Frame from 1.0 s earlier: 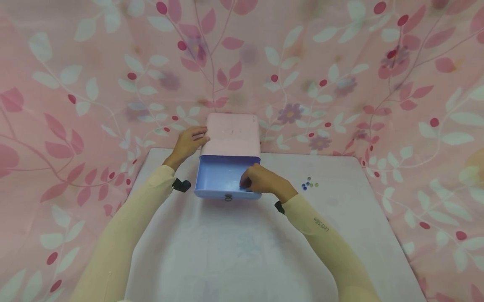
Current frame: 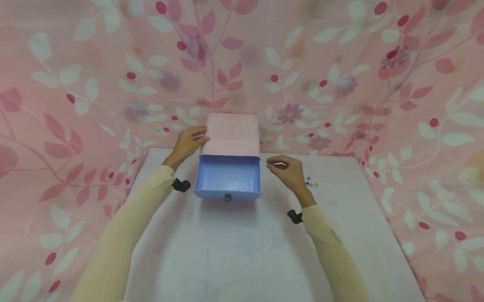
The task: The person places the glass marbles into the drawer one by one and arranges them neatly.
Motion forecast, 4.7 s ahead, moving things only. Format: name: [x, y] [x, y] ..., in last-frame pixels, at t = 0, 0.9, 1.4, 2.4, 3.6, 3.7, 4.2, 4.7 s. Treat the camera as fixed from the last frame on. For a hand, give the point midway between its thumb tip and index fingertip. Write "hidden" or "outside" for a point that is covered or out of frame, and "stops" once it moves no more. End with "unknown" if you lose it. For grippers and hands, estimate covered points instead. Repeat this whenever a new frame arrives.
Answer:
dark blue glass marble: hidden hidden hidden [306, 186] [277, 162] [273, 162] [253, 166] [238, 177]
right hand: [268, 164] [301, 181] [306, 186] [305, 185] [276, 162] [272, 161] [252, 165] [236, 177]

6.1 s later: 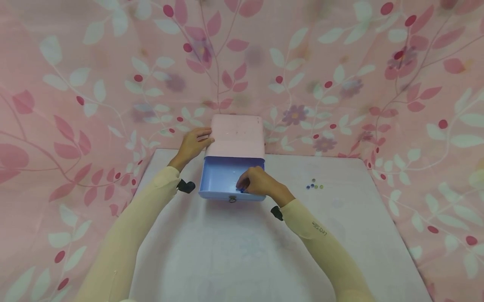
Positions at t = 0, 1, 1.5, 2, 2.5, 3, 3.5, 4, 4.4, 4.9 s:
green glass marble: [321, 187] [321, 187] [321, 187] [321, 187] [321, 187] [319, 184] [319, 184] [322, 189] [320, 188] [311, 176]
right hand: [239, 191] [258, 172] [299, 165] [317, 177] [323, 183] [321, 184] [319, 186] [321, 189] [319, 186] [308, 174]

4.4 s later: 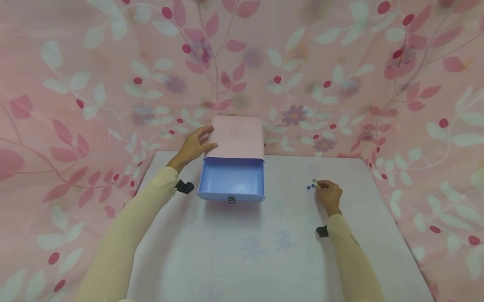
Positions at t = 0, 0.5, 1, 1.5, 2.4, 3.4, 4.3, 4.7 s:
green glass marble: [318, 185] [308, 173] [291, 163] [273, 158] [238, 168] [225, 185] hidden hidden
right hand: [319, 186] [307, 173] [291, 163] [274, 159] [236, 171] [224, 187] [223, 181] [232, 167]

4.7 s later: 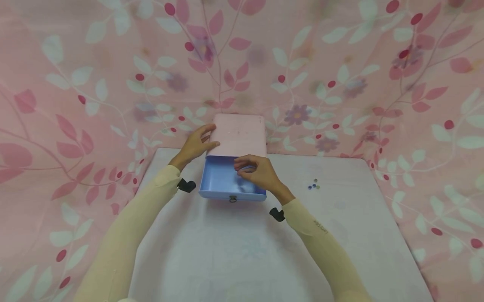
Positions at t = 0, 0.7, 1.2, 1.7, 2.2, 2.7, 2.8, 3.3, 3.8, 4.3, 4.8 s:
green glass marble: [318, 187] [318, 187] [318, 187] [318, 187] [318, 187] [319, 187] [319, 186] [318, 185] [316, 179] [305, 170] [290, 164]
right hand: [235, 168] [280, 157] [311, 169] [322, 180] [320, 183] [319, 185] [319, 185] [318, 185] [315, 177] [303, 168] [289, 161]

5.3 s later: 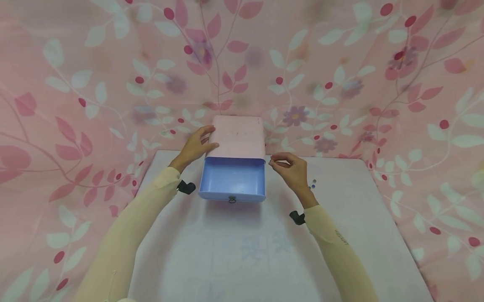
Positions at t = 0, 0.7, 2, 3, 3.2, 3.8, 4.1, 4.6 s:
green glass marble: [270, 162] [247, 168] [229, 187] [221, 191] [222, 191] hidden hidden hidden
right hand: [271, 161] [246, 168] [226, 187] [221, 193] [220, 193] [222, 184] [226, 176] [256, 161]

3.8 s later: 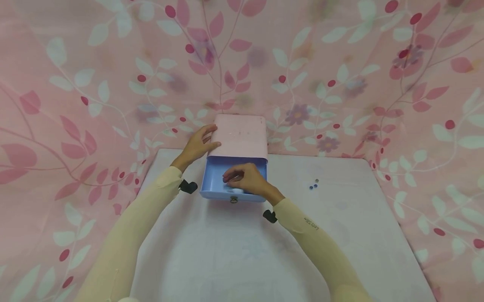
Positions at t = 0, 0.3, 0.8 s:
right hand: [223, 182] [228, 174] [258, 159]

